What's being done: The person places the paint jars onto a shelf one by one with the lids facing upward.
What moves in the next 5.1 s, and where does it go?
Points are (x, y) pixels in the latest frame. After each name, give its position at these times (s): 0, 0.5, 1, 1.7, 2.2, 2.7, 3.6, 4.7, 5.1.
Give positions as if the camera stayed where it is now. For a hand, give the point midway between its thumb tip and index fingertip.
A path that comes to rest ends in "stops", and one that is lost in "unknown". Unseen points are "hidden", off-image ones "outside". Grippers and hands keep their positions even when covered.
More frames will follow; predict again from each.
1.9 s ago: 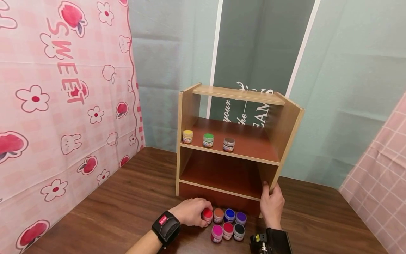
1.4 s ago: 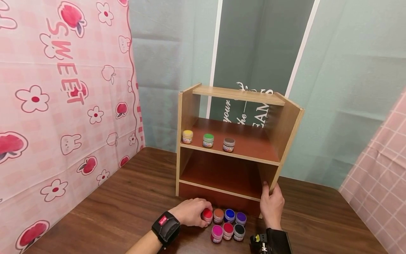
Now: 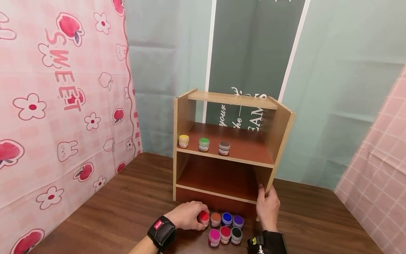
bright red paint jar: (204, 219) (207, 206) (216, 193) (236, 174) (241, 163) (243, 158) (245, 154) stops
left hand: (211, 226) (215, 214) (223, 199) (245, 177) (251, 168) (253, 161) (253, 157) stops

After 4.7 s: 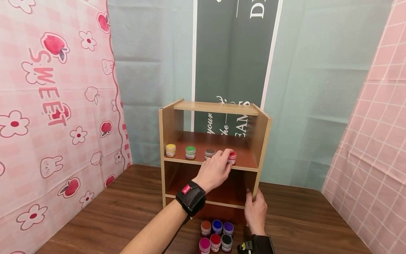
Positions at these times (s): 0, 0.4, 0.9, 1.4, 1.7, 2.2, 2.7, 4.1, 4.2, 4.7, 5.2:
left hand: (237, 160) (237, 159) (237, 159) (237, 159) (233, 156) (229, 173) (213, 207) (210, 227) (210, 227) stops

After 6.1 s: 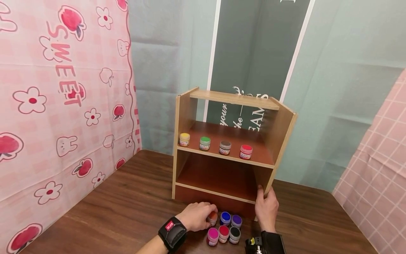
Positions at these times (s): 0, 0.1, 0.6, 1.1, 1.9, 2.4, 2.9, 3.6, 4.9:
orange-brown paint jar: (213, 218) (213, 218) (212, 216) (217, 207) (241, 187) (253, 179) (261, 170) (265, 163) (270, 158)
left hand: (217, 223) (217, 223) (219, 222) (225, 213) (248, 191) (261, 183) (269, 174) (273, 166) (276, 161)

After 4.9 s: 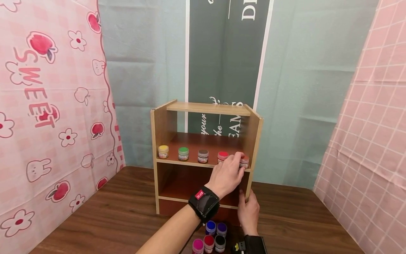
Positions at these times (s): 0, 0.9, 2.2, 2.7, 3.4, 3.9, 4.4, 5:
left hand: (250, 163) (250, 163) (250, 162) (249, 163) (240, 165) (214, 200) (207, 225) (204, 245)

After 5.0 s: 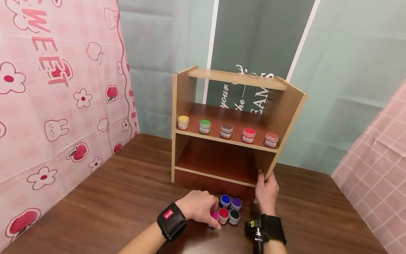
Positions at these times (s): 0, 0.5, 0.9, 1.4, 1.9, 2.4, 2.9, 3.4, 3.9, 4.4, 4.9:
magenta paint jar: (214, 217) (205, 206) (194, 195) (191, 192) (191, 192) (191, 192) (191, 190) (192, 187) (192, 182) (189, 179) (185, 174)
left hand: (221, 224) (211, 211) (199, 200) (194, 196) (194, 197) (194, 197) (195, 195) (196, 192) (195, 188) (194, 183) (191, 178)

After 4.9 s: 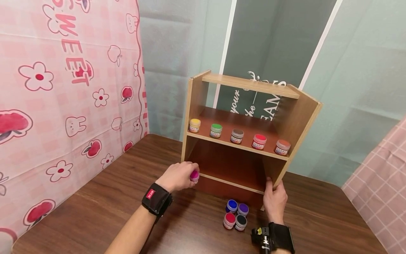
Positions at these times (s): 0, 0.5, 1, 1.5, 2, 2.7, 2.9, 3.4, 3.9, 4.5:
magenta paint jar: (194, 176) (192, 173) (191, 171) (191, 169) (191, 167) stops
left hand: (200, 181) (196, 177) (194, 174) (197, 171) (196, 167) (196, 166) stops

